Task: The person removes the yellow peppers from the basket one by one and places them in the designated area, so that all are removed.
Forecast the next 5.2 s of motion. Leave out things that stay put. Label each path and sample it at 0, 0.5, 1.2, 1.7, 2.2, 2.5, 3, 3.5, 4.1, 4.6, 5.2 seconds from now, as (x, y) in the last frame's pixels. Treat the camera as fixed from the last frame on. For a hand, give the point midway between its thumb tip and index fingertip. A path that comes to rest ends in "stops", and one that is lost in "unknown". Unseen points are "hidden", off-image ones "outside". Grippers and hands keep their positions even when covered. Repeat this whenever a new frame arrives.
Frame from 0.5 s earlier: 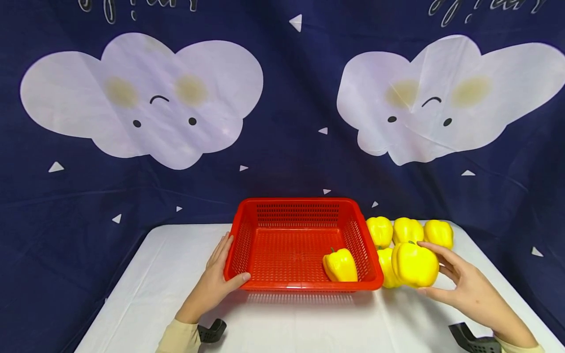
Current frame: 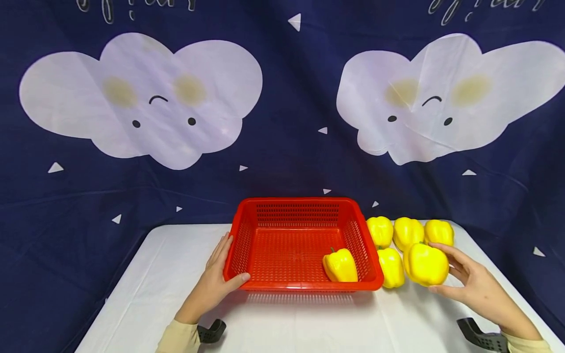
right hand: (431, 266) (432, 267) (430, 270) (426, 271) (424, 268) (424, 267) (430, 263) (432, 252) (404, 240) (377, 236) (350, 233)

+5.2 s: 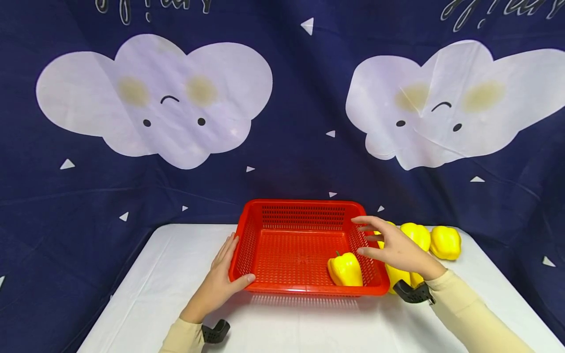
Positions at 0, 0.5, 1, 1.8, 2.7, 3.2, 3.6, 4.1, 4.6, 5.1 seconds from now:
yellow bell pepper: (345, 270) (345, 270) (345, 270) (331, 266) (318, 260) (318, 261) (316, 259) (317, 249) (327, 244) (340, 244)
right hand: (356, 237) (343, 240) (337, 257) (331, 264) (319, 261) (320, 263) (318, 262) (318, 252) (329, 246) (342, 245)

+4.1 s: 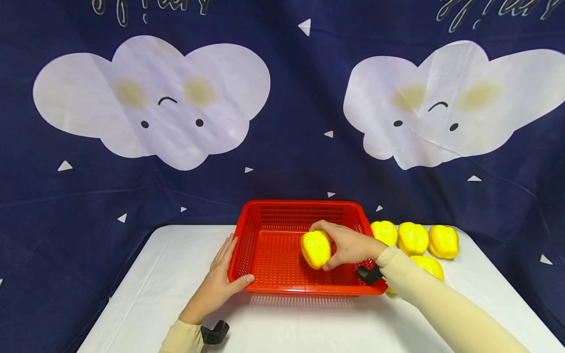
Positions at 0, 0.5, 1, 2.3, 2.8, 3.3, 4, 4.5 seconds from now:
yellow bell pepper: (316, 249) (326, 244) (338, 243) (396, 244) (411, 250) (427, 256) (446, 261) (457, 264)
right hand: (317, 252) (328, 246) (340, 245) (399, 245) (415, 252) (431, 258) (451, 261) (463, 264)

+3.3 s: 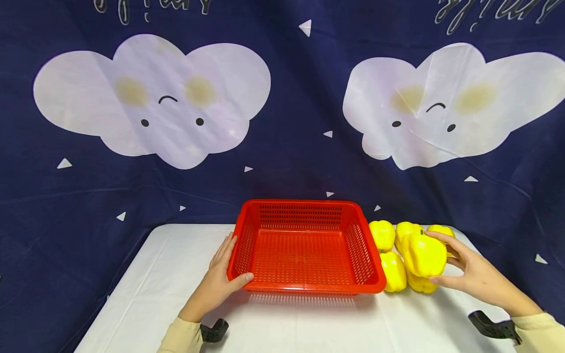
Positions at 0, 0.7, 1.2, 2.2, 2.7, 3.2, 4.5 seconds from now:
yellow bell pepper: (425, 255) (443, 260) (454, 263) (461, 275) (461, 280) (459, 279) (456, 278)
right hand: (428, 257) (447, 260) (459, 263) (465, 276) (465, 280) (464, 278) (464, 275)

